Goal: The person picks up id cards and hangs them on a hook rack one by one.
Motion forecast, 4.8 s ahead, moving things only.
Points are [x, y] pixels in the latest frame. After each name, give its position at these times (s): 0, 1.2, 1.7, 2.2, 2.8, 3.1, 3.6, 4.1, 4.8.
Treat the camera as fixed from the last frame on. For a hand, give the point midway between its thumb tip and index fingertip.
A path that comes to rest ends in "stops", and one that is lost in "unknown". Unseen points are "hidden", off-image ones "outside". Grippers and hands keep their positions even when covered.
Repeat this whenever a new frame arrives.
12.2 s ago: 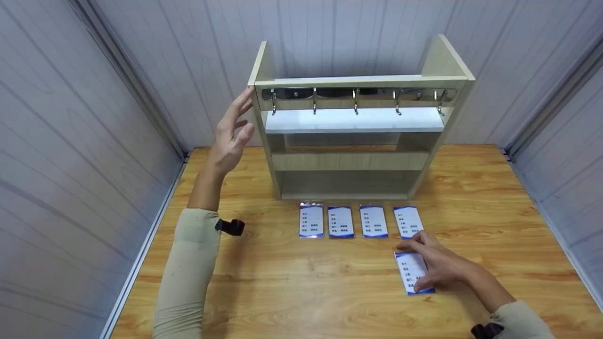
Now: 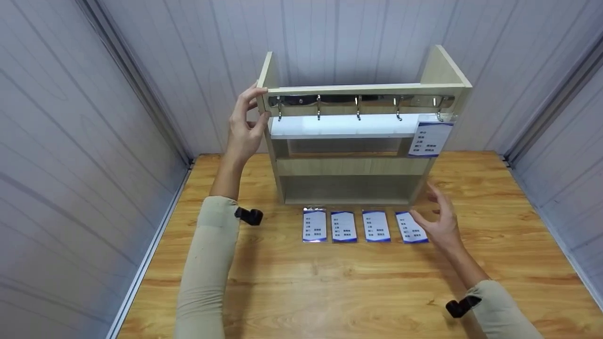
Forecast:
white and blue ID card: [411, 227] [410, 227] [409, 227] [406, 225] [406, 224] [405, 223] [403, 219] [406, 213] [401, 194]
right hand: [417, 196] [400, 214] [401, 217] [398, 219] [398, 218] [398, 217] [395, 212] [397, 205] [394, 186]

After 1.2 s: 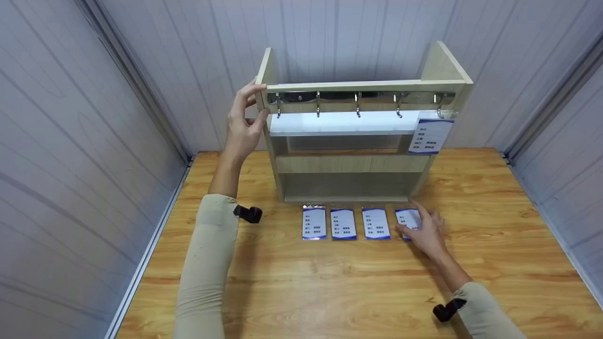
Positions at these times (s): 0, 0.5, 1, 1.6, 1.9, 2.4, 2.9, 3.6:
white and blue ID card: [410, 224] [409, 224] [406, 223] [405, 221] [405, 220] [403, 216] [406, 210] [400, 191]
right hand: [400, 211] [400, 214] [398, 216] [398, 215] [397, 214] [395, 210] [397, 203] [394, 184]

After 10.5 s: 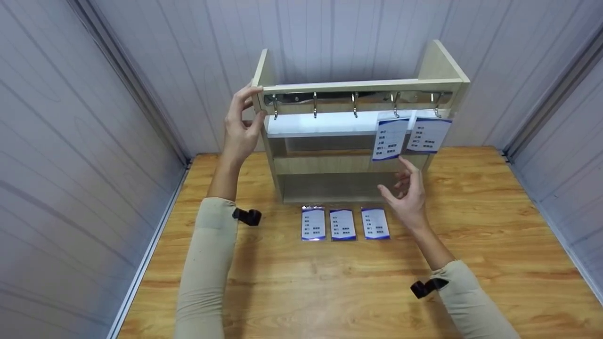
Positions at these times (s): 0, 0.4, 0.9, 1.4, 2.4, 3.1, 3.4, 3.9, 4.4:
right hand: [387, 171] [381, 184] [379, 194] [374, 202] [369, 212] stops

